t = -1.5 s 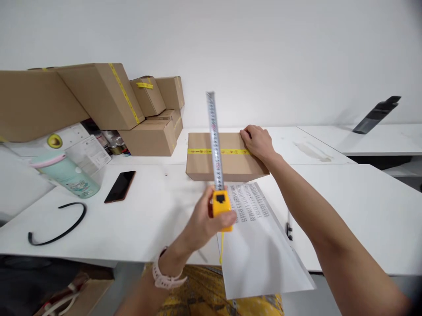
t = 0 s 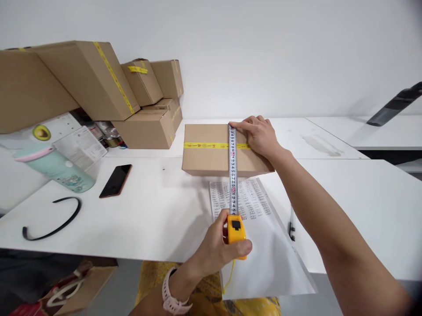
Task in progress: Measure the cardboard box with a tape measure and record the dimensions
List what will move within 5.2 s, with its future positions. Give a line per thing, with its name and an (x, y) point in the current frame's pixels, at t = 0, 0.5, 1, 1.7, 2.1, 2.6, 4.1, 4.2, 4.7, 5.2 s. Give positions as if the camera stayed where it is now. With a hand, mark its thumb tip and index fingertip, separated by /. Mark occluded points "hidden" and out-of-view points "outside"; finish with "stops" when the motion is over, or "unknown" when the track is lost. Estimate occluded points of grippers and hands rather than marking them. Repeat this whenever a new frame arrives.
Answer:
yellow tape measure: (237, 235) (221, 290) outside (201, 201) (195, 164) (194, 159) stops
cardboard box with yellow tape: (226, 150) (226, 169) (223, 166) stops
black and clear pen: (292, 225) (292, 225) (292, 225) (292, 225) (295, 221) (311, 210) (283, 201) stops
left hand: (254, 244)/(239, 226) outside/(232, 266) outside unknown
right hand: (244, 125)/(230, 125) (238, 156)/(240, 144) (294, 189)/(279, 182) (291, 212)/(293, 217) (290, 210)/(290, 202) (306, 211)/(310, 201) (261, 208)/(271, 216) stops

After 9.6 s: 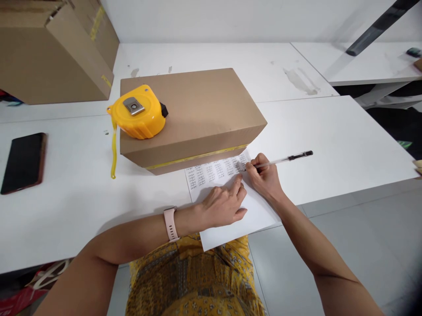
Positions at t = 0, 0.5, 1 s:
black and clear pen: (278, 161) (294, 170) (269, 163)
left hand: (244, 208)/(239, 186) (243, 208)/(239, 185) (203, 163)/(207, 150)
right hand: (245, 164)/(254, 170) (280, 155)/(277, 153) (292, 158)/(282, 146)

